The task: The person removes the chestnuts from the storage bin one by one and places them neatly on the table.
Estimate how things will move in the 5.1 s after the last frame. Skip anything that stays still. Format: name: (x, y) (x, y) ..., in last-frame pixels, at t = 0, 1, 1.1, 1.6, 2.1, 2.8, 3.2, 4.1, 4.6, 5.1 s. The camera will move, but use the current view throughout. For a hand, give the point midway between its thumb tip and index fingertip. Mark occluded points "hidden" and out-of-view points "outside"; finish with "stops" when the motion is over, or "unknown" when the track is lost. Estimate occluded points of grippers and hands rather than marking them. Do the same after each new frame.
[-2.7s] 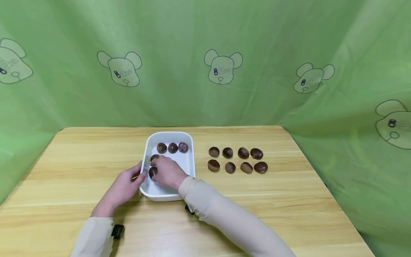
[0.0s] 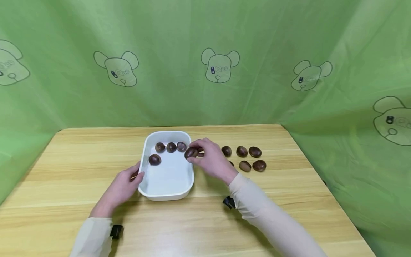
brown chestnut: (191, 153) (211, 175) (212, 176) (212, 178) stops
right hand: (199, 153) (218, 174) (218, 176) (219, 178) (219, 177) (220, 172) (202, 158) (168, 155) (168, 153) (163, 153)

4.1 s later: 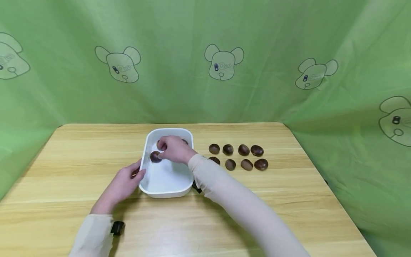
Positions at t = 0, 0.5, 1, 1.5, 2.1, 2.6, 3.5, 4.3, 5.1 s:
brown chestnut: (155, 156) (155, 156) (155, 156) (155, 158) (155, 163) (152, 163) (168, 148) (206, 154) (232, 176)
right hand: (170, 153) (170, 151) (164, 151) (163, 157) (166, 162) (165, 162) (177, 150) (214, 155) (240, 175)

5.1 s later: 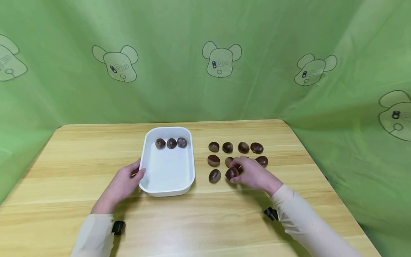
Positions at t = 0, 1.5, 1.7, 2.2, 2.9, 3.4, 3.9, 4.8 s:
right hand: (240, 173) (241, 177) (242, 174) (207, 148) (188, 140) (189, 141) (190, 143) (186, 136)

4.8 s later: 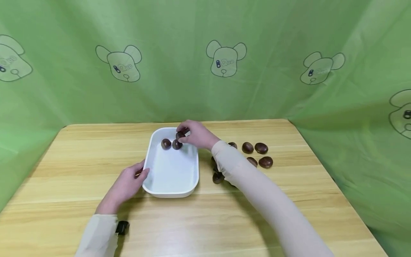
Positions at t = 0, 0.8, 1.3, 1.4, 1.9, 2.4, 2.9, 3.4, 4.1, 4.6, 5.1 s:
brown chestnut: (181, 136) (194, 138) (208, 141) (211, 142) (228, 147) (246, 160) (253, 173) (254, 178) stops
right hand: (189, 136) (203, 136) (217, 139) (220, 140) (236, 145) (253, 158) (260, 172) (262, 177) (261, 176) (262, 165) (209, 145)

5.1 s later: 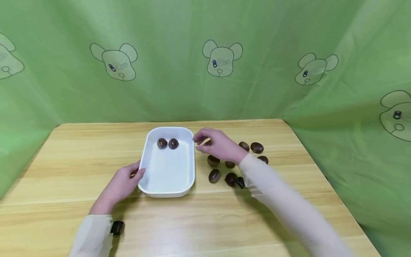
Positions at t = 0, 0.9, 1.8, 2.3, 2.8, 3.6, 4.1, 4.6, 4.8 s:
brown chestnut: (173, 143) (173, 143) (171, 147) (170, 142) (173, 140) (201, 142) (223, 149) (250, 160) (262, 162)
right hand: (205, 144) (179, 142) (180, 147) (179, 143) (181, 141) (210, 143) (232, 149) (260, 158) (270, 162)

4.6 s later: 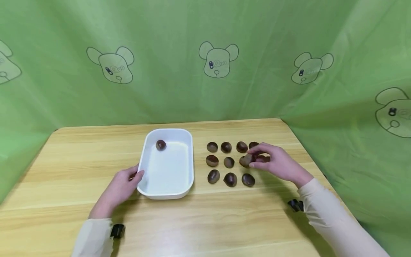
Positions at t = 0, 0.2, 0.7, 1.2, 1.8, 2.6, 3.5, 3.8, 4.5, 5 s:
brown chestnut: (248, 160) (259, 161) (264, 175) (264, 179) (264, 179) hidden (265, 179) stops
right hand: (258, 158) (268, 161) (272, 174) (271, 177) (273, 171) (202, 139) (171, 142) (169, 144) (172, 149) (173, 146)

